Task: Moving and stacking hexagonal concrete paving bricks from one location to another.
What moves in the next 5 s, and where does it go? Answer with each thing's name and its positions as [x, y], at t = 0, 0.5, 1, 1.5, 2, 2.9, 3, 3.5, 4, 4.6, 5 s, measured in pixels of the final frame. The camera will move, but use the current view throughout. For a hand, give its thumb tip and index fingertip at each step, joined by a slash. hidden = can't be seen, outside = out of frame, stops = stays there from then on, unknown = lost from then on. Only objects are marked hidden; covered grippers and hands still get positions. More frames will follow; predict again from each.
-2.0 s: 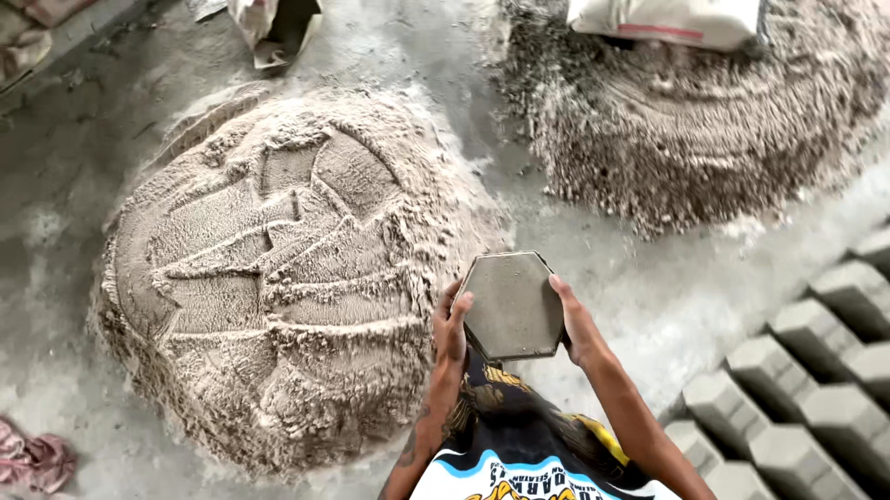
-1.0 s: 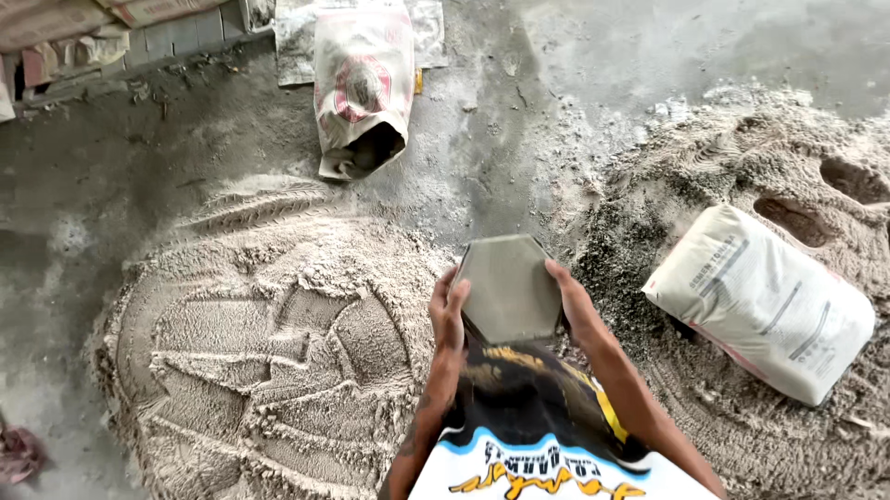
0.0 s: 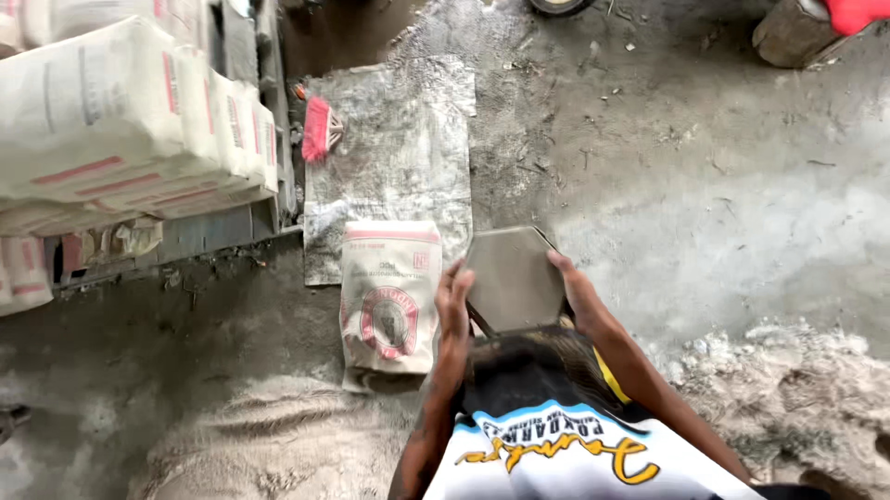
stacked gray hexagonal paving bricks: [512, 281] [452, 15] outside outside outside outside outside outside outside outside outside
left hand: [465, 281]/[458, 268] [414, 26]/[412, 41] outside outside outside outside outside outside outside outside outside
right hand: [544, 258]/[538, 270] outside/[480, 19] outside outside outside outside outside outside outside outside outside

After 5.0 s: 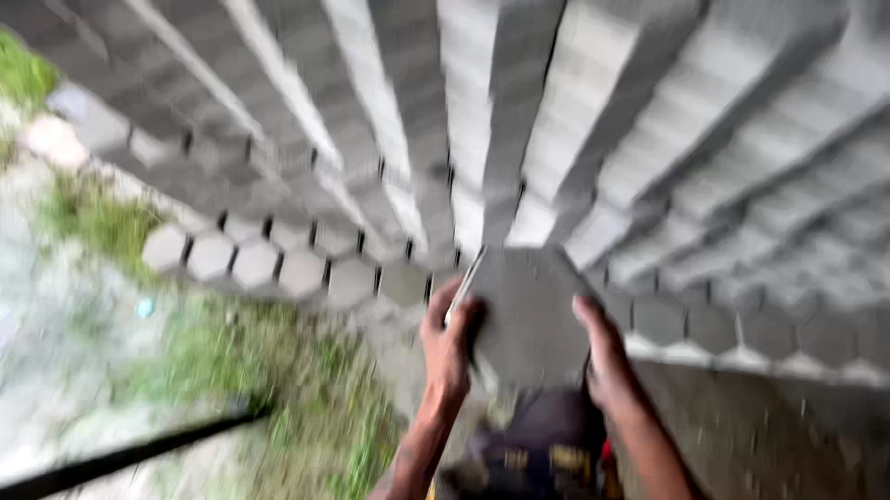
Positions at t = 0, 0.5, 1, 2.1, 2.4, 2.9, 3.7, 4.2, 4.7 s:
stacked gray hexagonal paving bricks: [528, 318] outside hidden hidden outside hidden hidden hidden hidden
left hand: [478, 301]/[469, 283] outside unknown
right hand: [575, 291]/[576, 290] outside unknown

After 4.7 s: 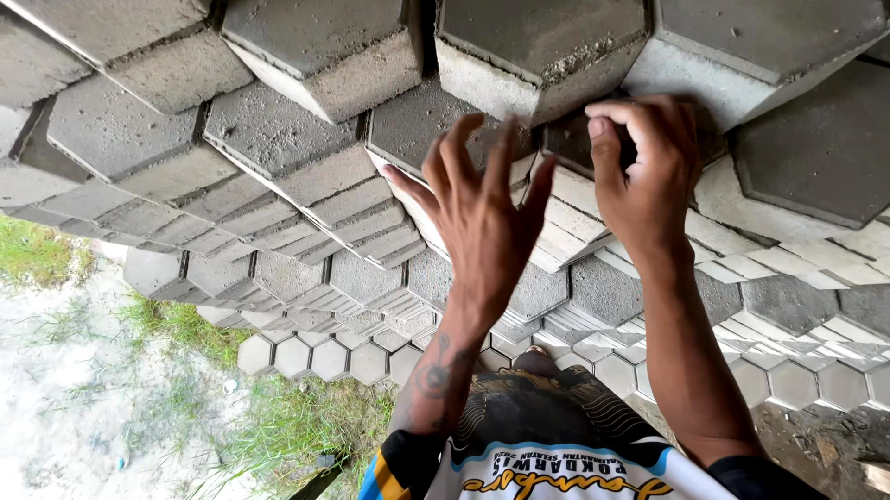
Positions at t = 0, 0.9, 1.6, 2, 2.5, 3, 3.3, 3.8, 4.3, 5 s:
stacked gray hexagonal paving bricks: [765, 28] [765, 28] outside outside outside outside outside hidden hidden hidden
left hand: [559, 158]/[515, 116] [586, 152]/[556, 109] [684, 147]/[677, 76] [700, 83]/[689, 15] [699, 83]/[694, 21] [715, 75]/outside [703, 114]/[733, 51] [826, 307]/[850, 288] outside outside
right hand: [600, 120]/[594, 113] [715, 120]/[747, 111] [708, 123]/[834, 51] [777, 85]/[869, 22] [811, 7]/outside outside [842, 78]/outside [797, 306]/[806, 272] outside/[713, 496] outside

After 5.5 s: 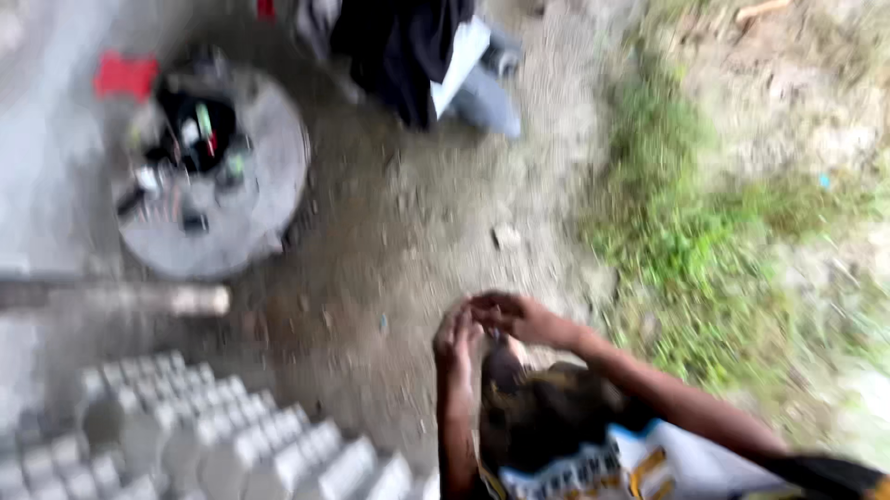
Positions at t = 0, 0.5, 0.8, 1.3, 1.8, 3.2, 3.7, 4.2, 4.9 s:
left hand: [466, 311]/[468, 295] [552, 55]/[563, 53] outside outside outside outside outside outside outside
right hand: [479, 319]/[465, 311] [577, 70]/[565, 69] outside outside outside outside outside outside outside

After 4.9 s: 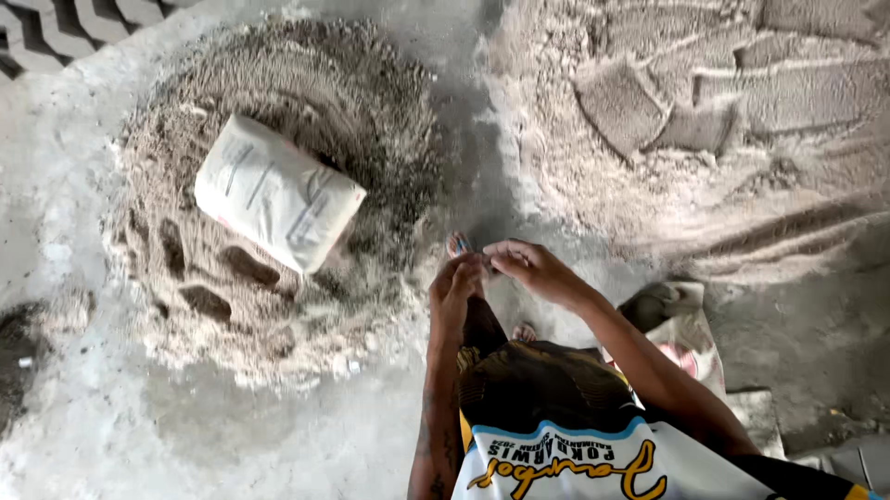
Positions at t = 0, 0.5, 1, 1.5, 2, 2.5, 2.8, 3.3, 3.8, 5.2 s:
left hand: [470, 261]/[477, 254] outside outside outside outside outside outside outside outside outside
right hand: [490, 257]/[483, 252] outside/[423, 4] outside outside outside outside outside outside outside outside

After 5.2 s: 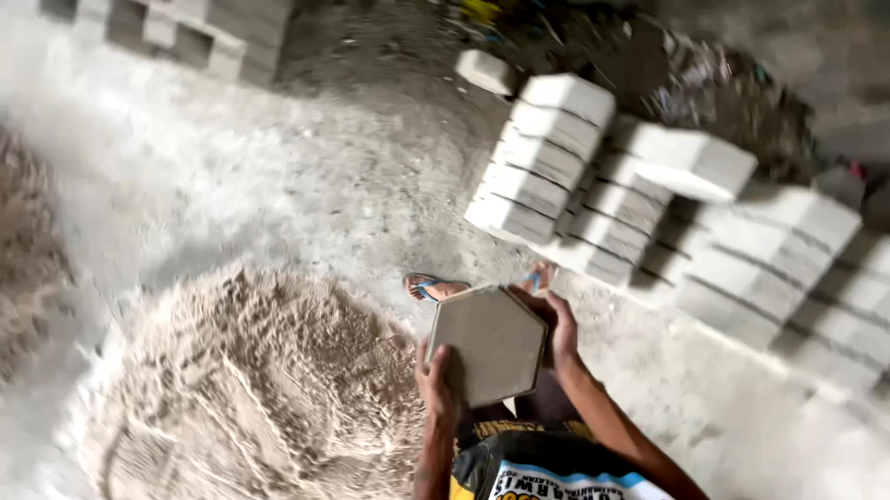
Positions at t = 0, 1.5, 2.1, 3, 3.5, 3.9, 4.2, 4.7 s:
stacked gray hexagonal paving bricks: [487, 344] outside outside outside outside outside outside outside
left hand: [446, 349]/[432, 333] outside outside outside outside outside outside outside
right hand: [550, 291]/[526, 294] outside outside outside outside outside outside outside

